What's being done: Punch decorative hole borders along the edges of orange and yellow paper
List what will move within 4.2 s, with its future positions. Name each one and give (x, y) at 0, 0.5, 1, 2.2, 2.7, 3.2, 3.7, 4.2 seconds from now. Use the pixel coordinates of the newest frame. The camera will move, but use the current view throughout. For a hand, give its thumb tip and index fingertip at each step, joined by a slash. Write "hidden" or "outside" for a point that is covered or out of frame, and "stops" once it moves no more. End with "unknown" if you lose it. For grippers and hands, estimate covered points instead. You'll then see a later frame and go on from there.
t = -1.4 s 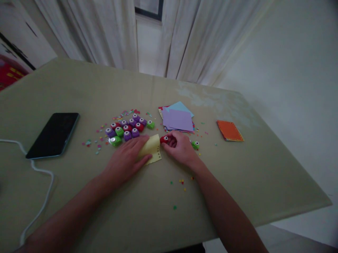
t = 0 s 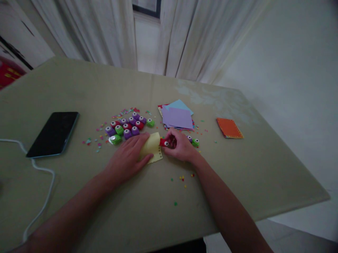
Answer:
right hand: (162, 149)/(167, 142) (163, 148)/(164, 140) (162, 148)/(162, 142) (162, 142)/(163, 140) (159, 142)/(162, 141) (158, 144)/(164, 142) stops

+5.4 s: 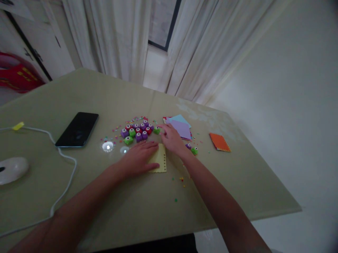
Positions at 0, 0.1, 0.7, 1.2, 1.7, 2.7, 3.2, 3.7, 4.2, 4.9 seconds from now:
green craft punch: (157, 130) (156, 130) (171, 148) (173, 151) (171, 151) (170, 150) stops
right hand: (161, 133)/(155, 128) (159, 132)/(152, 127) (173, 150)/(168, 143) (170, 153)/(171, 147) (168, 154)/(169, 151) (168, 153)/(173, 151) (169, 152)/(171, 149) (168, 152)/(171, 152) (168, 153)/(170, 152) (168, 155)/(168, 151)

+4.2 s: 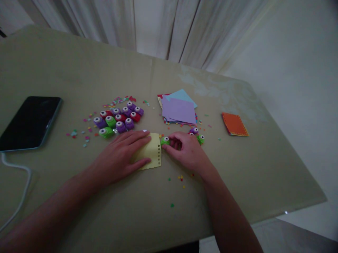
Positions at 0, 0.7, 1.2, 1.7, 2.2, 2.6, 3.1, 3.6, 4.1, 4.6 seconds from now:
green craft punch: (165, 141) (163, 143) (161, 143) (160, 144) (160, 144) (160, 144) (159, 144) (159, 144) (159, 145) (164, 142)
right hand: (163, 147)/(167, 145) (163, 149)/(163, 143) (163, 147)/(160, 139) (163, 147)/(159, 140) (162, 148)/(159, 140) (162, 141)/(163, 138) (158, 142)/(164, 139) (155, 143)/(167, 142) (154, 144)/(168, 141) (162, 138)/(170, 137)

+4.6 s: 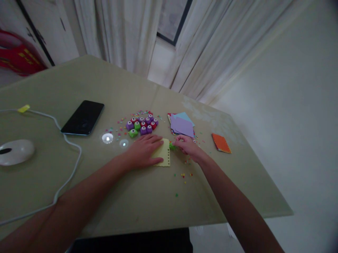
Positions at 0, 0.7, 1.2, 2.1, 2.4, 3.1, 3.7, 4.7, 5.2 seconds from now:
right hand: (172, 143)/(177, 143) (181, 146)/(181, 145) (172, 144)/(171, 145) (170, 146)/(169, 143) (170, 147)/(169, 143) (173, 142)/(175, 146) (166, 144)/(175, 146) (165, 146)/(176, 147) (172, 145)/(180, 147)

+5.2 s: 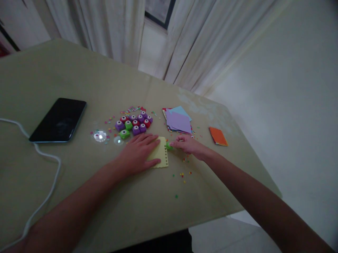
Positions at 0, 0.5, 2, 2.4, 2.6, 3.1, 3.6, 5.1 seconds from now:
green craft punch: (170, 146) (193, 152) stops
purple craft punch: (143, 128) (143, 128) (172, 143) (170, 143) (170, 144) (168, 145) stops
right hand: (169, 144)/(177, 145) (159, 132)/(159, 130) (172, 143)/(170, 138) (170, 144)/(169, 140) (170, 145)/(168, 140) (168, 147)/(166, 141) stops

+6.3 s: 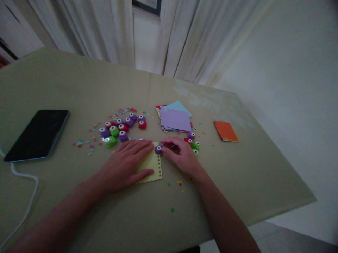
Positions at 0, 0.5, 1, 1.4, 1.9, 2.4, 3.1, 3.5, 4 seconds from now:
purple craft punch: (158, 150) (158, 151) (157, 150) (156, 150) (156, 150) (156, 150) (158, 151) (182, 145) hidden
red craft punch: (142, 124) (142, 124) (142, 124) (142, 124) (142, 124) (142, 124) (142, 124) (142, 124) (155, 131)
left hand: (152, 170)/(155, 147) (149, 163)/(150, 144) (148, 164)/(150, 145) (148, 165)/(151, 146) (148, 165)/(151, 148) (149, 165)/(152, 148) (148, 165)/(152, 149) (148, 165)/(151, 148) (144, 165)/(154, 149)
right hand: (161, 148)/(159, 143) (158, 146)/(160, 143) (154, 148)/(163, 148) (152, 149)/(165, 147) (152, 149)/(166, 148) (153, 149)/(165, 152) (156, 149)/(166, 151) (166, 130)/(166, 129) (153, 136)/(150, 130)

